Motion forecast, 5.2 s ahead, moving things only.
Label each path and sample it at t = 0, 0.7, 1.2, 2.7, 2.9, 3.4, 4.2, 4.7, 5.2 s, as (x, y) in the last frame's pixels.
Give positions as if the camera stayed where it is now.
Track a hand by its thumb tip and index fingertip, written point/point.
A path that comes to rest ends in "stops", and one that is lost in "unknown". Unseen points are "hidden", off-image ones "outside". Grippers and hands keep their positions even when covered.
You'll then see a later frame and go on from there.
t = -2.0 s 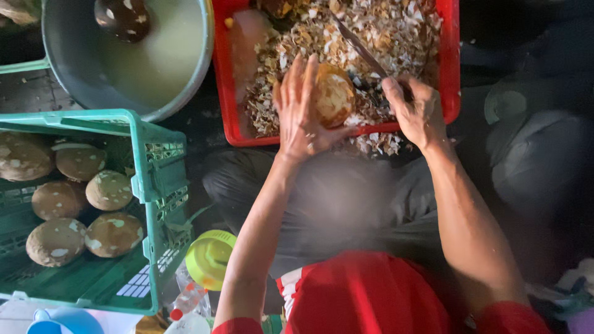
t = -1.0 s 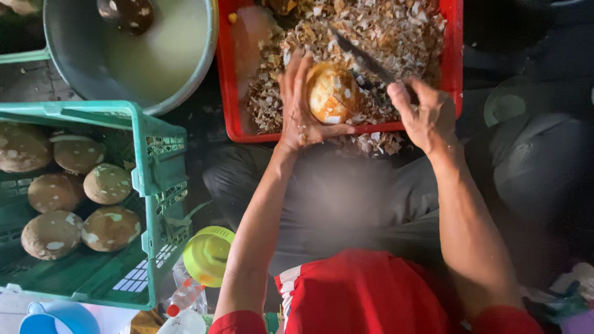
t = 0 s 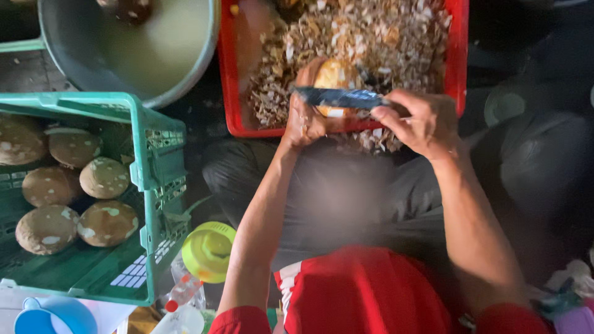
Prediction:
large broad-bladed knife: (369, 100) (402, 70) (377, 84) hidden (390, 68) (379, 75) (366, 86) (378, 83) (365, 84)
left hand: (352, 120)/(325, 58) (352, 122)/(323, 59) (352, 124)/(322, 58) (347, 125)/(322, 60) (345, 126)/(319, 62) (357, 115)/(305, 62) (347, 117)/(315, 62) (349, 118)/(315, 64) (358, 112)/(310, 65)
right hand: (376, 109)/(393, 109) (395, 84)/(409, 95) (385, 91)/(392, 98) (395, 81)/(397, 84) (397, 77)/(398, 83) (385, 84)/(392, 93) (379, 93)/(384, 101) (381, 88)/(384, 106) (372, 95)/(382, 103)

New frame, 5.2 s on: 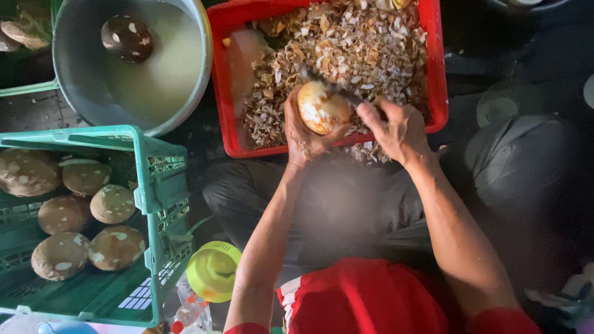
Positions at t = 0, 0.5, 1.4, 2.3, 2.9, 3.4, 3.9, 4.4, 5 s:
large broad-bladed knife: (355, 99) (370, 89) (386, 72) (389, 84) (402, 46) (394, 58) stops
small thin peeling knife: hidden hidden hidden hidden hidden hidden (369, 86) (340, 84) (341, 79)
left hand: (349, 126)/(300, 86) (346, 128)/(299, 87) (327, 132)/(306, 81) (345, 127)/(304, 82) (341, 132)/(316, 77) (347, 129)/(308, 78) (339, 134)/(315, 73) (346, 124)/(310, 75) (345, 121)/(313, 84)
right hand: (362, 109)/(373, 116) (370, 101)/(382, 110) (388, 80)/(387, 100) (382, 94)/(397, 109) (396, 55)/(409, 40) (386, 111)/(389, 90) (376, 101)/(383, 75) (342, 95)/(344, 90) (342, 86)/(342, 88)

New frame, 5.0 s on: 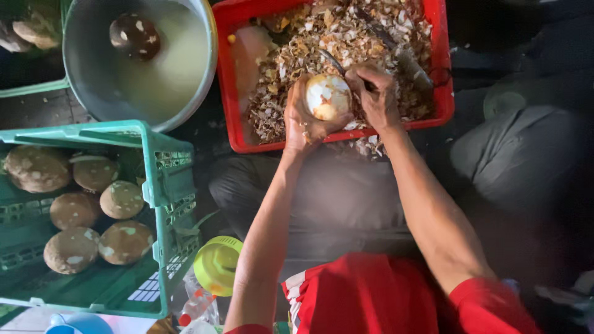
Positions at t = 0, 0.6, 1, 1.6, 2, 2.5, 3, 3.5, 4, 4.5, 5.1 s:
small thin peeling knife: (345, 74) (346, 84) (339, 70) (329, 86) (343, 80) (359, 72) (343, 82) (325, 94) (322, 97) (319, 101) (325, 93)
left hand: (350, 116)/(317, 79) (345, 112)/(304, 83) (345, 119)/(312, 69) (349, 117)/(310, 74) (349, 113)/(308, 77) (351, 127)/(300, 79) (345, 120)/(306, 80) (345, 128)/(310, 71) (345, 126)/(310, 79) (348, 120)/(310, 79) (341, 131)/(311, 76)
right hand: (347, 82)/(346, 84) (349, 87)/(349, 87) (341, 79)/(341, 79) (339, 87)/(338, 82) (345, 84)/(348, 82) (361, 77)/(358, 71) (342, 86)/(343, 79) (341, 92)/(341, 91) (327, 93)/(328, 94) (335, 102)/(333, 99) (334, 77)/(330, 78)

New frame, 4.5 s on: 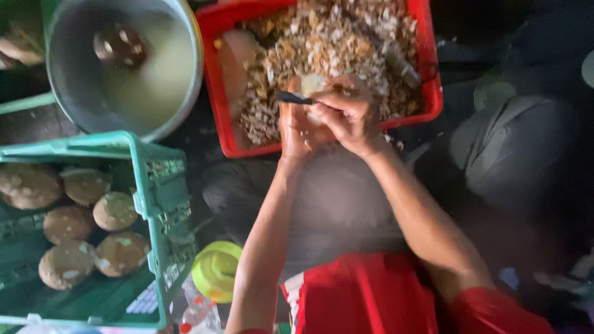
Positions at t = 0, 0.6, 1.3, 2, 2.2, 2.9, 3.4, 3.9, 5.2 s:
small thin peeling knife: (310, 101) (316, 93) (322, 84) (323, 68) (327, 69) (343, 75) (310, 89) (335, 78) (326, 73)
left hand: (340, 119)/(299, 80) (334, 131)/(301, 77) (328, 128)/(292, 81) (334, 122)/(304, 73) (335, 126)/(308, 77) (331, 129)/(280, 77) (334, 114)/(297, 81) (333, 122)/(301, 78) (337, 122)/(303, 78)
right hand: (325, 101)/(323, 99) (323, 77)/(319, 78) (323, 92)/(325, 96) (328, 78)/(327, 78) (319, 84)/(319, 82) (344, 82)/(340, 81) (326, 87)/(325, 89) (341, 81)/(337, 81) (329, 74)/(325, 71)

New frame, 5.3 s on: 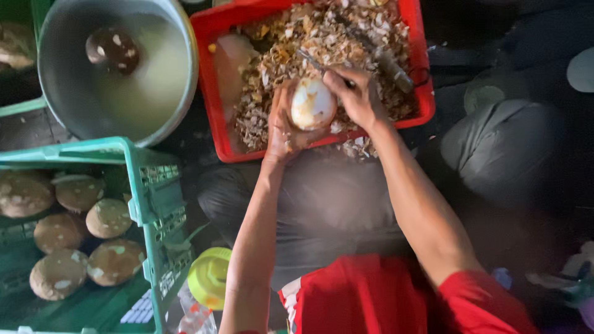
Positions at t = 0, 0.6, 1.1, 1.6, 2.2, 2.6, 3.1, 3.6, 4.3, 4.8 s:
small thin peeling knife: (325, 70) (334, 82) (331, 76) (315, 84) (296, 94) (301, 71) hidden hidden (341, 68) (311, 88)
left hand: (331, 126)/(301, 79) (330, 130)/(299, 87) (333, 130)/(285, 87) (331, 110)/(295, 80) (342, 117)/(303, 83) (329, 104)/(304, 80) (335, 104)/(299, 69) (334, 114)/(297, 79) (334, 120)/(279, 68) (327, 111)/(292, 73)
right hand: (327, 78)/(323, 75) (336, 85)/(332, 85) (343, 80)/(338, 77) (322, 99)/(322, 99) (310, 85)/(310, 82) (309, 85)/(308, 85) (330, 69)/(328, 72) (313, 79)/(312, 76) (344, 76)/(340, 78) (327, 86)/(327, 80)

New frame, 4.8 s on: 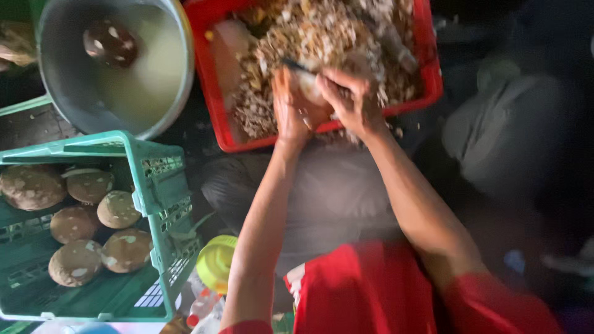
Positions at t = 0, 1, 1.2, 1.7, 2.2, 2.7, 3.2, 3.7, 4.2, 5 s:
small thin peeling knife: (313, 72) (346, 50) (352, 46) (311, 75) (331, 62) (293, 79) (313, 71) (333, 63) (334, 59) (327, 55)
left hand: (330, 97)/(292, 58) (333, 98)/(288, 55) (333, 95)/(275, 39) (330, 98)/(305, 66) (325, 102)/(295, 61) (322, 95)/(306, 72) (322, 109)/(306, 63) (332, 96)/(286, 61) (333, 95)/(288, 57) (338, 99)/(289, 63)
right hand: (329, 70)/(329, 63) (331, 73)/(332, 67) (354, 59)/(355, 61) (325, 71)/(321, 64) (339, 68)/(333, 63) (302, 85)/(303, 77) (334, 77)/(331, 74) (333, 71)/(333, 64) (335, 70)/(333, 65) (330, 63)/(329, 63)

